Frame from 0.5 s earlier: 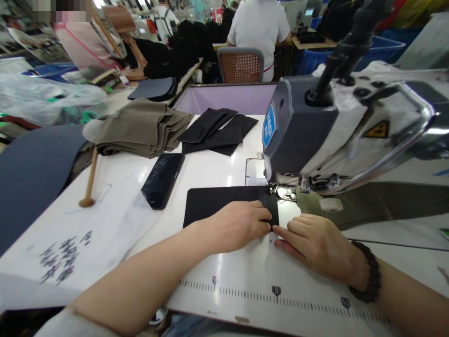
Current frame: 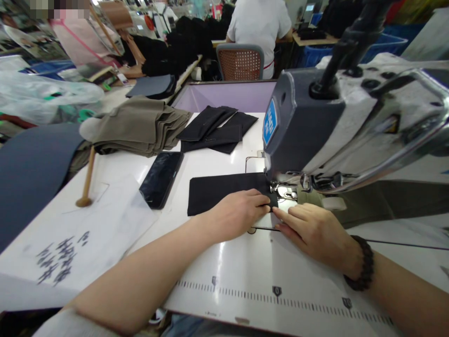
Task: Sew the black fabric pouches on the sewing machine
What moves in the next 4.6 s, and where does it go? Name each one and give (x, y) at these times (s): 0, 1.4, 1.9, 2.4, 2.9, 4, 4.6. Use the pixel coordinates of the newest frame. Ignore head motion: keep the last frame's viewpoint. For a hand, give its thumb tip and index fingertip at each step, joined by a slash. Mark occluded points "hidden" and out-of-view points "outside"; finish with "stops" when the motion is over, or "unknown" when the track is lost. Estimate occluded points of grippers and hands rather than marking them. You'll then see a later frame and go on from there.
black fabric pouch: (232, 194) (230, 174) (251, 216) (256, 200) (256, 188) (256, 187) (255, 177)
left hand: (267, 216)/(269, 214) (242, 188)/(257, 177) (219, 196)/(225, 167) (265, 220)/(265, 202) (272, 209)/(268, 189) (270, 210)/(268, 195) (270, 216)/(268, 213)
right hand: (278, 226)/(274, 213) (280, 219)/(273, 205) (281, 222)/(275, 210) (284, 230)/(279, 223) (279, 219)/(276, 213) stops

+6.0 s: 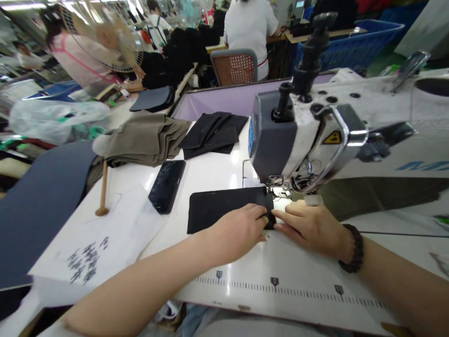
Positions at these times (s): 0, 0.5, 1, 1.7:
black fabric pouch: (230, 210) (231, 211) (230, 194) (229, 179)
left hand: (268, 237)/(265, 224) (263, 235)/(267, 229) (258, 216)/(264, 210) (259, 196)/(264, 194)
right hand: (277, 224)/(274, 216) (275, 238)/(278, 233) (275, 222)/(273, 211) (275, 217)/(270, 203)

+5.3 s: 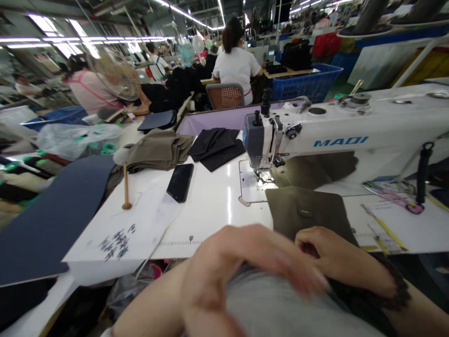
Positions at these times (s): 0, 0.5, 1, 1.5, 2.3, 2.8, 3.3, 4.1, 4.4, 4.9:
black and olive fabric pouch: (309, 215) (273, 231) (249, 209) (246, 207) (250, 206) (251, 206) (250, 206) (245, 204) stops
right hand: (309, 253)/(309, 262) (289, 260)/(280, 250) (281, 222)/(275, 212) (275, 213)/(271, 207) (274, 212)/(273, 203) (276, 215)/(274, 203) (274, 214)/(274, 204) (272, 203)/(270, 200) (271, 201)/(270, 200) (273, 202)/(273, 200)

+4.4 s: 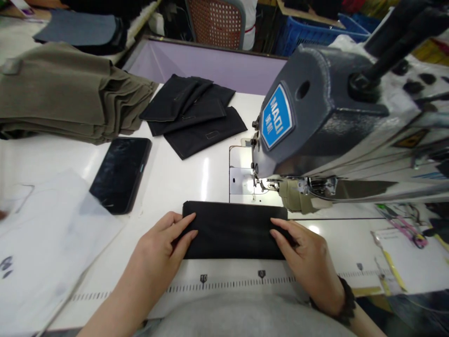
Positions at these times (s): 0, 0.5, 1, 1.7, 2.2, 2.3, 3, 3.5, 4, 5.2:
black and olive fabric pouch: (234, 230) (235, 230) (244, 233) (237, 232) (241, 231) (240, 231) (234, 185) (242, 178) (243, 178) (244, 174)
left hand: (194, 230)/(197, 217) (194, 228)/(197, 217) (200, 231)/(213, 222) (243, 238)/(236, 220) (227, 240)/(216, 206) (212, 240)/(200, 206) (247, 199)/(245, 178) (255, 197)/(255, 178) (256, 194)/(257, 176) (258, 214)/(251, 211)
right hand: (276, 230)/(271, 222) (277, 229)/(274, 219) (275, 229)/(274, 220) (249, 246)/(248, 220) (251, 246)/(247, 219) (251, 245)/(247, 219) (264, 224)/(256, 208) (267, 216)/(259, 199) (265, 213)/(258, 197) (268, 228)/(261, 213)

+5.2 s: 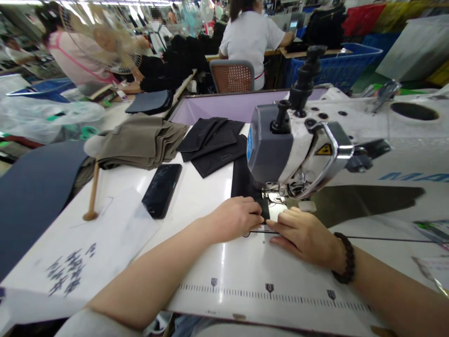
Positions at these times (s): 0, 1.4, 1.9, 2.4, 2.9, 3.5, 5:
black and olive fabric pouch: (250, 187) (246, 175) (246, 174) (245, 176) (225, 200) (228, 216) (226, 189)
left hand: (263, 223)/(259, 222) (259, 206)/(261, 202) (259, 204)/(259, 200) (259, 205)/(259, 202) (256, 233)/(252, 215) (260, 241)/(264, 232) (255, 205)/(260, 200)
right hand: (272, 236)/(267, 224) (269, 220)/(266, 206) (269, 220)/(266, 205) (269, 221)/(266, 206) (274, 229)/(269, 219) (273, 244)/(272, 236) (270, 221)/(266, 206)

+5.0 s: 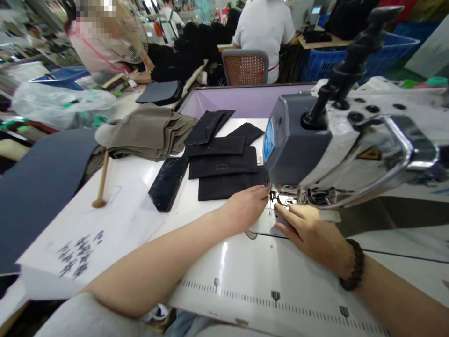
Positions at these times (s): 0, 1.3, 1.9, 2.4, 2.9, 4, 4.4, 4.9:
black and olive fabric pouch: (234, 186) (220, 230) (254, 202) (257, 190) (257, 188) (257, 186) (257, 181) (256, 167)
left hand: (263, 206)/(268, 201) (187, 245)/(220, 234) (257, 239)/(258, 216) (267, 220)/(269, 205) (267, 215)/(268, 201) (267, 221)/(271, 218) (268, 217)/(269, 213) (268, 207)/(267, 201)
right hand: (278, 224)/(275, 207) (282, 227)/(277, 213) (283, 241)/(275, 229) (283, 227)/(277, 216) (282, 222)/(276, 210) (281, 233)/(275, 222) (279, 228)/(275, 215) (278, 221)/(274, 207)

